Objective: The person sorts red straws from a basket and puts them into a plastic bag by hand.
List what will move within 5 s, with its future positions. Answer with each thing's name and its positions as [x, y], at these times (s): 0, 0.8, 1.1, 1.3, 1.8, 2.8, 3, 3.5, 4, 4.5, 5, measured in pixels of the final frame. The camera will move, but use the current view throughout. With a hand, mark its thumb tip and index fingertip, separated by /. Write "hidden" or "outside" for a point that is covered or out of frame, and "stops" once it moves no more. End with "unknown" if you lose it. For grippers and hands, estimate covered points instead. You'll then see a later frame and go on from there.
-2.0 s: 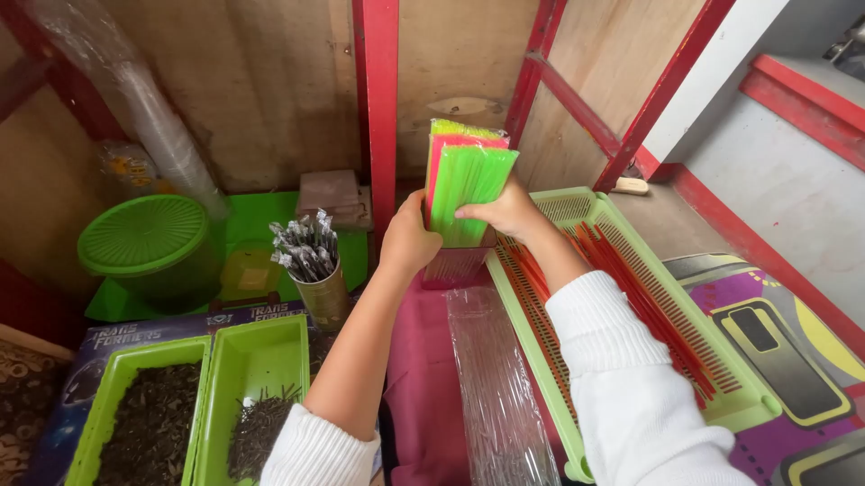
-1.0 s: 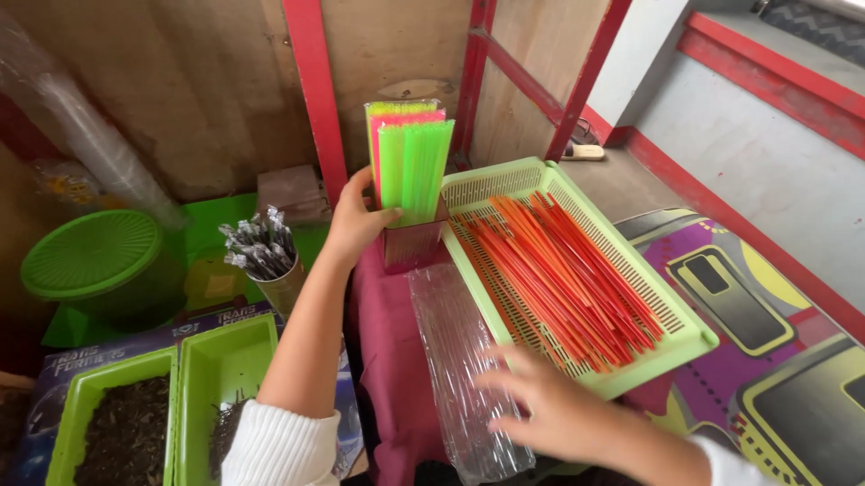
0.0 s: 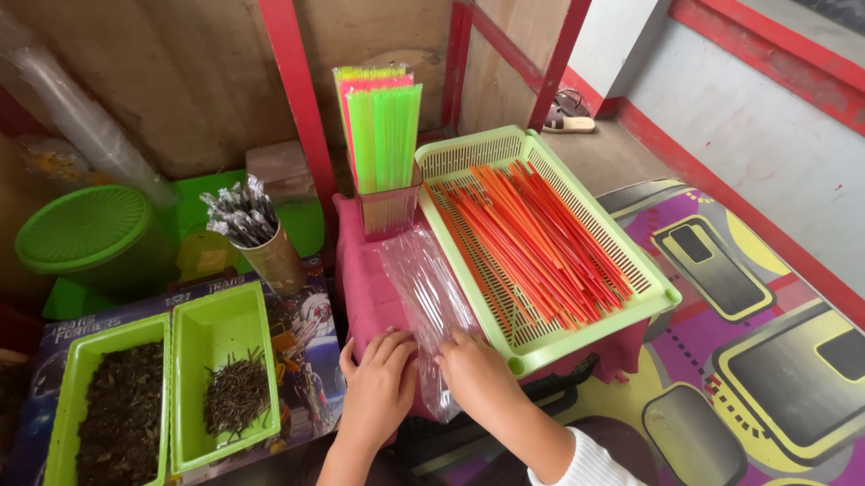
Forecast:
clear plastic bag: [431, 313] [456, 304] [430, 337] [426, 324] [445, 340] [437, 333] [435, 333] [435, 330] [430, 318] stops
left hand: [411, 364]/[419, 350] [421, 333]/[427, 309] [421, 307]/[433, 292] [419, 286]/[418, 297] [458, 332]/[463, 329] [406, 313]/[418, 303] [407, 312]/[419, 301] [430, 369]/[457, 334] [471, 403]/[476, 382] [447, 386]/[457, 384] [447, 389]/[448, 385]
right hand: [439, 358]/[447, 355] [510, 344]/[497, 344] [490, 378]/[475, 379] [489, 375]/[475, 348] [496, 402]/[498, 401] [514, 382]/[505, 378] [506, 375]/[503, 381] [501, 377]/[495, 372] [487, 382]/[485, 381] [500, 391]/[473, 370] [484, 386]/[484, 378]

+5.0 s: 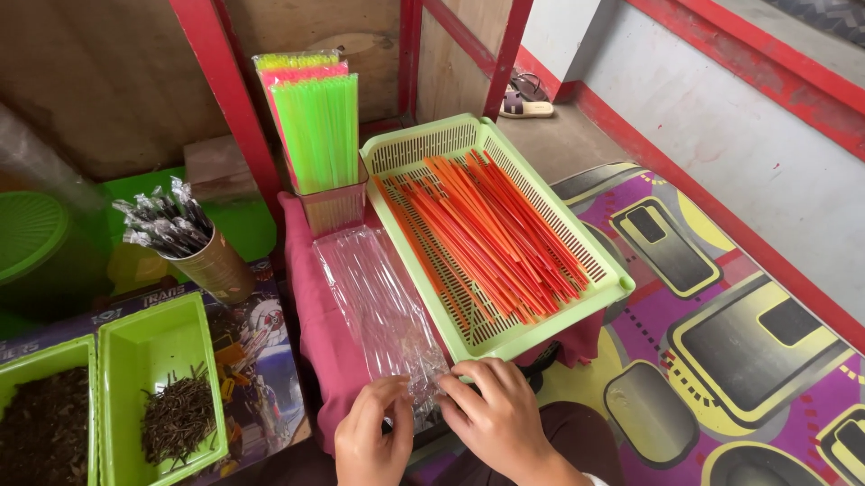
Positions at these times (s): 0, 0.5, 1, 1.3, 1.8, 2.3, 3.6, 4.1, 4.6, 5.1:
clear plastic bag: [383, 319] [377, 318] [382, 315] [381, 320] [394, 336] [398, 334] [404, 344] [403, 347] [392, 332] [391, 335]
left hand: [403, 394]/[403, 390] [406, 408]/[415, 388] [421, 387]/[408, 397] [412, 381]/[414, 386] [413, 313]/[412, 281] [416, 311]/[411, 279] [413, 302]/[405, 270] [404, 289]/[381, 247] [365, 272]/[362, 273] [372, 275]/[363, 271]
right hand: [441, 388]/[441, 380] [438, 389]/[439, 376] [462, 377]/[444, 363] [454, 382]/[442, 368] [469, 400]/[448, 388] [414, 441]/[423, 443] [476, 406]/[477, 413] [470, 423]/[480, 436] [457, 401]/[460, 404] [478, 311]/[467, 303]

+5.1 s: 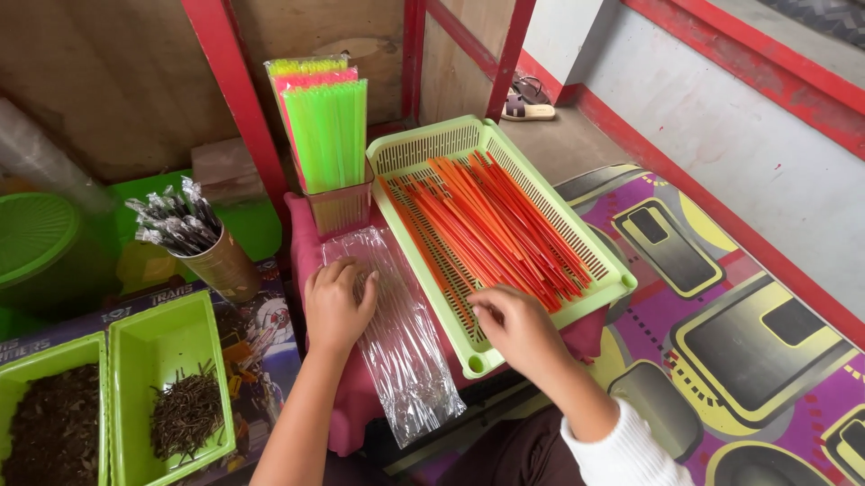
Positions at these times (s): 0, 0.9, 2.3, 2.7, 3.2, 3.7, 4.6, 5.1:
bunch of orange-red straws: hidden [415, 236] [430, 256] [433, 261] [372, 310] [363, 328] [402, 336] [408, 343]
left hand: [375, 276]/[366, 271] [441, 290]/[453, 280] [446, 289]/[458, 278] [448, 292]/[459, 282] [384, 310]/[392, 290] [376, 312]/[386, 300] [420, 341]/[433, 334] [426, 344]/[439, 335]
right hand: [480, 311]/[469, 303] [462, 310]/[462, 301] [473, 307]/[476, 305] [471, 304]/[463, 291] [475, 306]/[463, 281] [442, 370]/[466, 379] [451, 286]/[435, 268] [445, 284]/[453, 284]

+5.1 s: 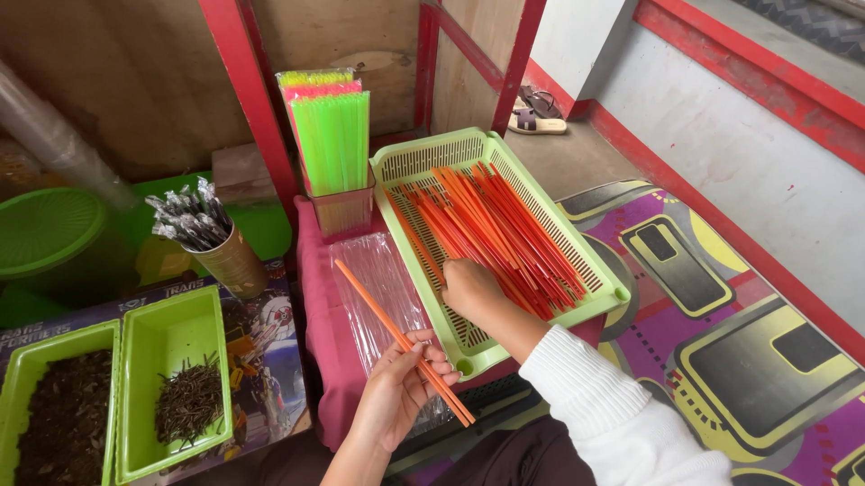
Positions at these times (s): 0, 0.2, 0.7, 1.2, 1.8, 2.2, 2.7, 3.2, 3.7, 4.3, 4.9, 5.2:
bunch of orange-red straws: [403, 343] [401, 344] [409, 344] [401, 340] [404, 352] [412, 356] [410, 360] [409, 349] [396, 353] [385, 364] [395, 365] [400, 360]
left hand: [420, 345]/[433, 337] [416, 345]/[428, 336] [423, 335]/[430, 333] [410, 339]/[420, 343] [408, 341]/[423, 340] [417, 347]/[432, 344] [416, 357]/[426, 342] [424, 345]/[430, 330] [407, 353]/[412, 336] [391, 363]/[400, 348] [400, 364]/[409, 348] [408, 357]/[417, 338]
right hand: [444, 289]/[452, 289] [450, 288]/[457, 291] [481, 348]/[466, 326] [459, 413]/[442, 402] [463, 301]/[452, 291] [465, 304]/[461, 316] [462, 303]/[456, 289] [463, 394]/[443, 384] [465, 368]/[453, 357] [453, 298]/[459, 301] [460, 288]/[465, 280] [473, 363]/[453, 323]

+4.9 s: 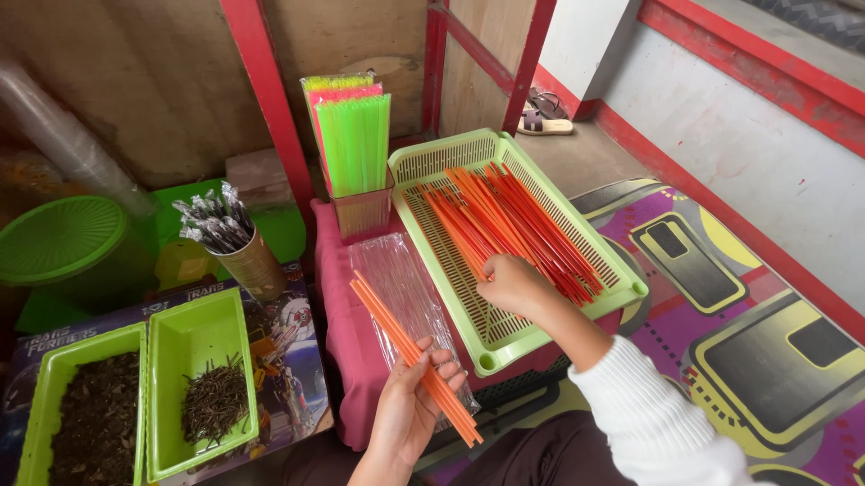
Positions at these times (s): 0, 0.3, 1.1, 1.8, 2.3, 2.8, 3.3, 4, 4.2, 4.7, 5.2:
bunch of orange-red straws: [416, 359] [422, 353] [418, 365] [423, 365] [420, 362] [428, 336] [434, 320] [436, 319] [429, 317] [425, 260] [455, 289]
left hand: [422, 358]/[430, 342] [430, 350]/[438, 332] [421, 359]/[428, 344] [430, 362]/[435, 347] [428, 360]/[432, 341] [439, 335]/[441, 321] [449, 321]/[452, 305] [447, 314]/[460, 311] [449, 315]/[455, 307] [444, 288]/[453, 273] [467, 313]/[467, 318]
right hand: [479, 283]/[482, 275] [494, 354]/[473, 316] [481, 281]/[488, 291] [462, 290]/[460, 299] [480, 287]/[473, 296] [490, 306]/[493, 315] [496, 355]/[504, 360] [495, 371]/[477, 357] [482, 380]/[466, 372] [478, 355]/[463, 337] [451, 317]/[452, 254]

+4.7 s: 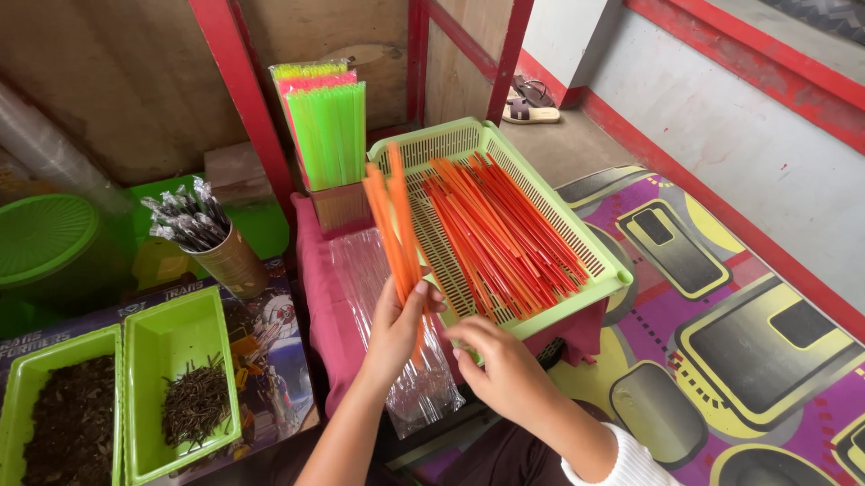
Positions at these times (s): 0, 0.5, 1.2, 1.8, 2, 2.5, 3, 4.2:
bunch of orange-red straws: [403, 257] [434, 286] [431, 278] [424, 282] [423, 285] [386, 267] [403, 323] [402, 328]
left hand: [422, 284]/[431, 269] [447, 309]/[448, 314] [442, 329]/[447, 309] [441, 320]/[451, 287] [441, 322]/[442, 291] [422, 289]/[428, 313] [419, 314]/[430, 316] [423, 330]/[434, 316]
right hand: [458, 351]/[443, 334] [428, 314]/[429, 251] [404, 295]/[398, 275] [396, 284]/[386, 278] [396, 284]/[382, 287] [439, 278]/[419, 270] [460, 310]/[462, 321] [466, 313]/[460, 320]

